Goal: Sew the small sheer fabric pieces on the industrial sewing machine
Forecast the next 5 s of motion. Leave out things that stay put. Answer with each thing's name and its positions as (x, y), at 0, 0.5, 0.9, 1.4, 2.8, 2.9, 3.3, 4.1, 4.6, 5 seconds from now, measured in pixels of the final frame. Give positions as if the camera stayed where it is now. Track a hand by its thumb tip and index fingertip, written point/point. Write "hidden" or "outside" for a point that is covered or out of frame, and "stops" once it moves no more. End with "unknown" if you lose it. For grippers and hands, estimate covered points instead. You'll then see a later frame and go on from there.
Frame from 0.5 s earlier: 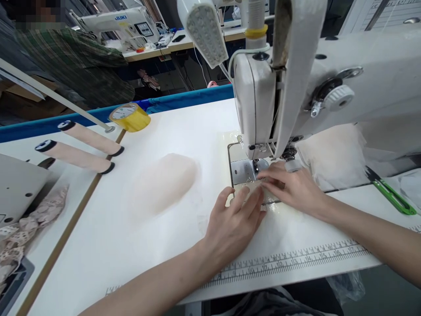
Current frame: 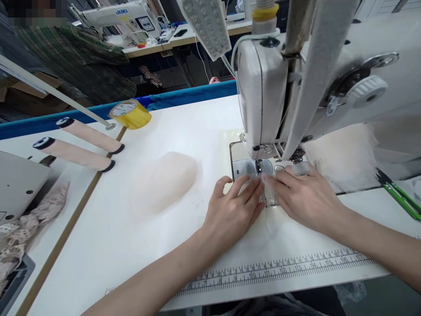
small sheer fabric piece: (266, 190) (265, 185) (266, 183) (264, 181) (264, 185) (265, 192) (268, 197) (262, 181) (262, 182) (260, 177)
left hand: (264, 200)/(268, 186) (269, 201)/(264, 181) (268, 200)/(264, 181) (265, 194)/(263, 178) (260, 187)/(261, 196) (261, 195)/(263, 201) (259, 212)/(265, 206) (257, 191)/(263, 184) (259, 196)/(266, 185) (258, 196)/(264, 184)
right hand: (280, 187)/(267, 176) (278, 182)/(266, 170) (279, 181)/(268, 172) (280, 177)/(267, 167) (279, 181)/(274, 184) (279, 189)/(276, 194) (280, 195)/(275, 204) (274, 180)/(268, 179) (276, 185)/(269, 190) (277, 183)/(268, 188)

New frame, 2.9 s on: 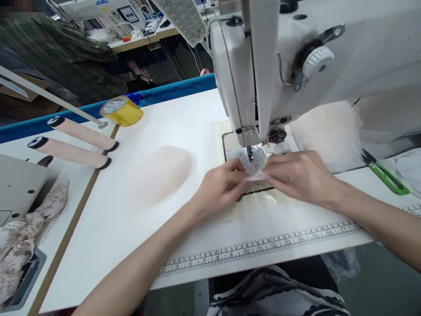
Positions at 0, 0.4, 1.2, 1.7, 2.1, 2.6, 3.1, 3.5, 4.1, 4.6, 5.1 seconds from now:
small sheer fabric piece: (255, 177) (258, 181) (252, 167) (252, 169) (250, 164) (248, 160) (247, 158) (244, 159) (245, 152) (247, 160) (252, 164)
left hand: (250, 180)/(254, 186) (250, 196)/(255, 190) (248, 177)/(254, 171) (249, 182)/(256, 171) (248, 181)/(254, 170) (246, 178)/(254, 169) (246, 173)/(252, 166) (245, 172)/(251, 164) (247, 174)/(248, 156) (242, 172)/(251, 166) (253, 180)/(255, 169)
right hand: (267, 173)/(265, 179) (269, 179)/(265, 188) (263, 166)/(258, 165) (264, 170)/(259, 176) (266, 169)/(259, 174) (266, 167)/(257, 171) (265, 165)/(255, 168) (265, 163)/(254, 165) (266, 163)/(254, 165) (264, 172)/(251, 171) (263, 169)/(259, 163)

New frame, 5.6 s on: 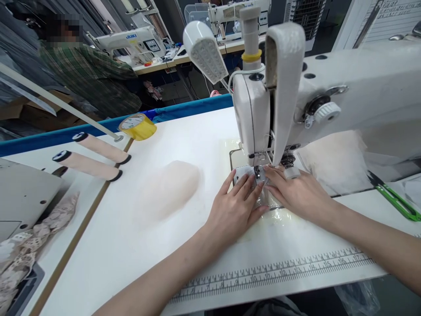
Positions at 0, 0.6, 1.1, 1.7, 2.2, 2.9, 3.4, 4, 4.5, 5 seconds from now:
small sheer fabric piece: (259, 181) (258, 182) (258, 185) (259, 187) (259, 190) (257, 184) (258, 183) (256, 182) (254, 179) (253, 176)
left hand: (268, 207)/(263, 185) (268, 220)/(264, 197) (259, 203)/(264, 194) (255, 183)/(259, 191) (260, 191)/(261, 193) (255, 207)/(264, 191) (256, 206)/(265, 190) (255, 204)/(263, 191) (260, 207)/(264, 192) (257, 200)/(259, 184)
right hand: (269, 184)/(266, 173) (273, 191)/(267, 190) (275, 194)/(268, 199) (270, 185)/(265, 186) (265, 188)/(265, 188) (275, 201)/(269, 209) (275, 200)/(269, 206) (275, 195)/(267, 198) (273, 194)/(264, 193) (270, 191)/(263, 188)

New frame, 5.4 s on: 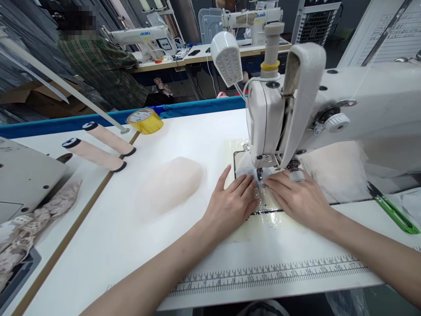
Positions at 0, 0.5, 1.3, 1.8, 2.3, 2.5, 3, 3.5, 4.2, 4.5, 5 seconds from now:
small sheer fabric piece: (255, 174) (255, 173) (253, 169) (266, 192) (263, 204) (259, 205) (254, 203) (254, 209) (253, 210) (253, 214) (257, 225)
left hand: (258, 198)/(259, 183) (260, 200)/(261, 184) (259, 195)/(259, 178) (255, 204)/(267, 192) (253, 200)/(253, 204) (248, 199)/(248, 194) (268, 208)/(257, 202) (258, 202)/(264, 200) (261, 203)/(261, 204) (261, 204)/(258, 208) (267, 216)/(270, 217)
right hand: (274, 188)/(266, 182) (284, 187)/(266, 183) (281, 185)/(266, 179) (284, 182)/(272, 179) (265, 216)/(260, 199) (268, 215)/(264, 217) (268, 209)/(265, 199) (271, 200)/(267, 200) (276, 201)/(266, 204) (276, 206)/(265, 205) (287, 222)/(271, 229)

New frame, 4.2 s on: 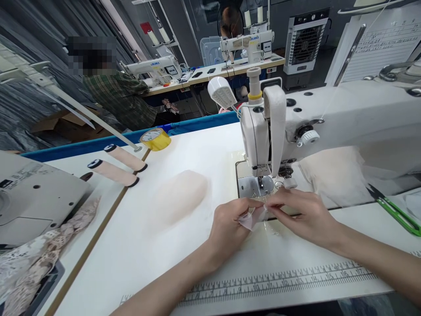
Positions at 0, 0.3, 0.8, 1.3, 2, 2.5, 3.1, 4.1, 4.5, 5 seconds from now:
small sheer fabric piece: (254, 217) (254, 220) (257, 231) (260, 204) (267, 200) (266, 196) (266, 196) (260, 196) stops
left hand: (261, 210)/(262, 211) (262, 211)/(259, 214) (267, 221)/(270, 223) (259, 210)/(255, 188) (266, 212)/(268, 196) (271, 213)/(268, 194) (270, 210)/(268, 193) (247, 195)/(257, 197) (262, 191)/(254, 207) (260, 214)/(269, 205)
right hand: (275, 208)/(265, 210) (274, 211)/(264, 211) (285, 227)/(270, 234) (269, 198)/(270, 203) (279, 197)/(269, 193) (280, 195)/(271, 190) (281, 193)/(270, 187) (274, 197)/(269, 196) (273, 188)/(272, 190) (277, 201)/(271, 206)

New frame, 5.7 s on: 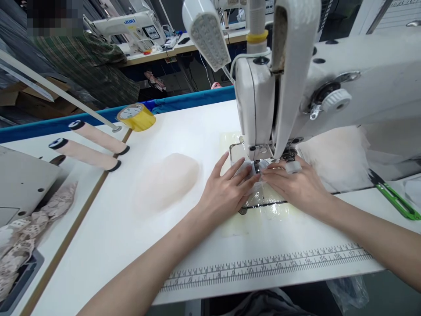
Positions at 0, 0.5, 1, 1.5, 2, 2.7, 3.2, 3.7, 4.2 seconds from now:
left hand: (253, 188)/(261, 177) (251, 193)/(261, 183) (249, 188)/(259, 179) (253, 189)/(259, 176) (245, 182)/(253, 178) (249, 189)/(263, 179) stops
right hand: (274, 176)/(266, 177) (268, 185)/(262, 181) (268, 181)/(263, 173) (268, 181)/(265, 176) (275, 188)/(257, 187) (274, 180)/(265, 174) (268, 180)/(262, 168) (268, 195)/(265, 182) (274, 183)/(267, 191)

